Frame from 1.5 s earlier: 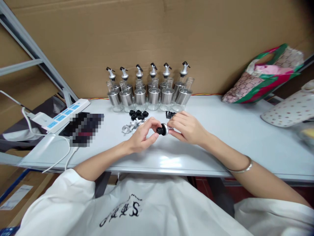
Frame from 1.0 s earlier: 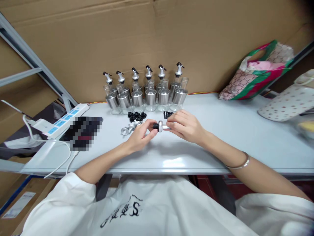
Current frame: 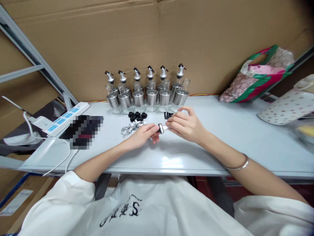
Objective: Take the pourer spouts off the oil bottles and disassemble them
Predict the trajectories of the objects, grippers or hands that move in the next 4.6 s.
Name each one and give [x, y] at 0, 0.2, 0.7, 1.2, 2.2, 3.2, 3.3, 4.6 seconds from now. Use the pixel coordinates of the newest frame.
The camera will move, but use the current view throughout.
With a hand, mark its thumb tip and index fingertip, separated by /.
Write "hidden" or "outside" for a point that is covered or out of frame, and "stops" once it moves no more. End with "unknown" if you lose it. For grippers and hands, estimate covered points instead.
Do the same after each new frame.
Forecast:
silver pourer spout body: [163, 128] [162, 126] [162, 124] [166, 126] [165, 126] [165, 119] [163, 120] [145, 130]
black ribbed rubber stopper: [158, 129] [157, 127] [156, 124] [159, 126] [156, 125] [125, 118] stops
left hand: [161, 127]/[158, 135] [160, 125]/[158, 132] [159, 123]/[157, 130] [160, 128]/[159, 131] [155, 127]/[154, 122] [126, 117]/[123, 120] [127, 117]/[125, 118] [128, 121]/[130, 120]
right hand: [168, 125]/[169, 127] [166, 126]/[168, 126] [164, 126]/[169, 126] [168, 126]/[171, 132] [167, 123]/[174, 136] [170, 121]/[167, 121] [167, 122]/[164, 120] [140, 138]/[143, 117]

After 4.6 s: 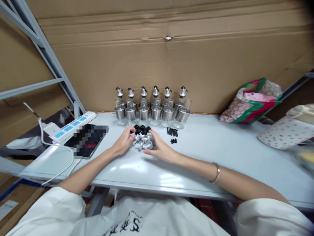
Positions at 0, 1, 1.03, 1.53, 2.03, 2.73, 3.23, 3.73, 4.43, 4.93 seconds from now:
glass oil bottle with steel sleeve: [179, 109] [179, 109] [179, 109] [179, 109] [189, 105] [172, 140] [161, 155] [163, 157] [162, 160] [163, 165]
silver pourer spout with black stopper: [183, 92] [183, 92] [183, 92] [183, 92] [194, 89] [189, 105] [160, 126] [165, 130] stops
black spout lever cap: [185, 88] [185, 88] [185, 88] [185, 88] [197, 85] [193, 94] [160, 118] [165, 122] [167, 121] [161, 121]
left hand: [133, 133]/[134, 132] [141, 139]/[139, 136] [140, 138]/[139, 135] [144, 150]/[145, 143] [145, 153]/[146, 143] [170, 174]/[165, 140] [174, 170]/[169, 159] [174, 176]/[170, 164] [173, 178]/[170, 167] [172, 188]/[174, 177]
right hand: [144, 151]/[147, 130] [135, 156]/[138, 132] [135, 155]/[138, 131] [196, 86]/[192, 85] [200, 88]/[187, 92] [184, 117]/[194, 115] [159, 130]/[156, 127] [156, 131]/[159, 140] [164, 131]/[159, 135] [169, 123]/[157, 138]

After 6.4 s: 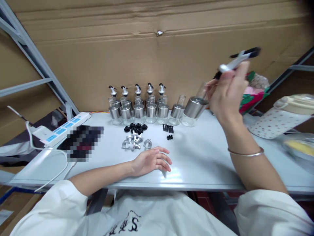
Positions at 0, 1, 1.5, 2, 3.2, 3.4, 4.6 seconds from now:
glass oil bottle with steel sleeve: [195, 108] [174, 105] stops
silver pourer spout with black stopper: [229, 67] [187, 94] [187, 102] hidden [152, 139] [155, 141] [157, 146]
black spout lever cap: [247, 53] [190, 88] [192, 101] hidden [151, 133] [153, 134] [161, 141]
left hand: [160, 151]/[168, 155] [161, 153]/[169, 156] [161, 152]/[169, 155] [161, 152]/[168, 155] [157, 141]/[162, 155] [155, 139]/[161, 154] [161, 148]/[161, 154]
right hand: [227, 71]/[220, 73] [188, 95]/[184, 96] [192, 96]/[179, 104] unknown

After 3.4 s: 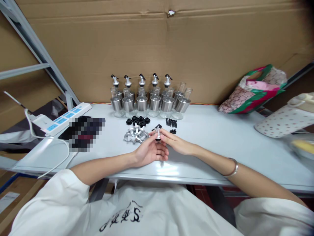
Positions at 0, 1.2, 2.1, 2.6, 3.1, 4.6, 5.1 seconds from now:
silver pourer spout with black stopper: [158, 134] [160, 140] [164, 146] [162, 147] [162, 147] [163, 145] [163, 145]
black spout lever cap: [157, 127] [165, 135] [166, 139] [165, 138] [165, 138] [179, 121] [178, 120]
left hand: [158, 132]/[164, 148] [165, 141]/[164, 147] [166, 140]/[164, 156] [164, 137]/[163, 154] [164, 138]/[163, 155] [166, 140]/[163, 152] [165, 140]/[162, 153]
right hand: [159, 135]/[153, 138] [164, 140]/[158, 131] [160, 149]/[170, 142] [161, 144]/[169, 139] [162, 143]/[168, 138] [179, 121]/[176, 123] [182, 123]/[176, 120]

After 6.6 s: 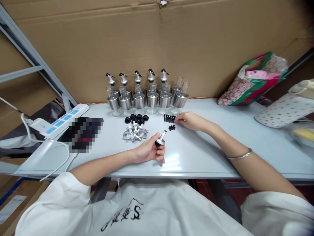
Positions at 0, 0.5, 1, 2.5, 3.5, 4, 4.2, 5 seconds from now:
small black nozzle tip: [165, 131] [164, 131] [162, 133] [174, 123] [176, 127] [174, 128] stops
right hand: [181, 121]/[174, 124] [166, 130]/[160, 128] [166, 134]/[162, 134] [177, 123]/[174, 125] [180, 127]/[176, 129] [176, 129]/[170, 126] [176, 129]/[170, 126] [175, 131]/[175, 128]

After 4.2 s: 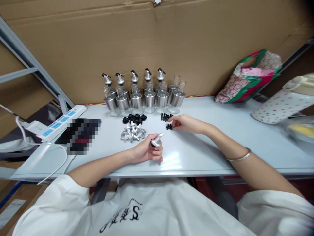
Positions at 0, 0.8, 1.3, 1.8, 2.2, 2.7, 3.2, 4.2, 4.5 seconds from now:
left hand: [157, 133]/[154, 149] [158, 134]/[154, 149] [158, 134]/[154, 150] [158, 134]/[154, 149] [158, 134]/[154, 149] [158, 135]/[154, 149] [158, 131]/[155, 148] [159, 131]/[158, 144] [159, 134]/[161, 142]
right hand: [174, 128]/[168, 125] [172, 130]/[172, 126] [170, 129]/[166, 127] [168, 130]/[164, 126] [167, 130]/[165, 130] [173, 129]/[166, 126] [162, 141]/[157, 131] [164, 138]/[165, 137] [166, 138]/[167, 137]

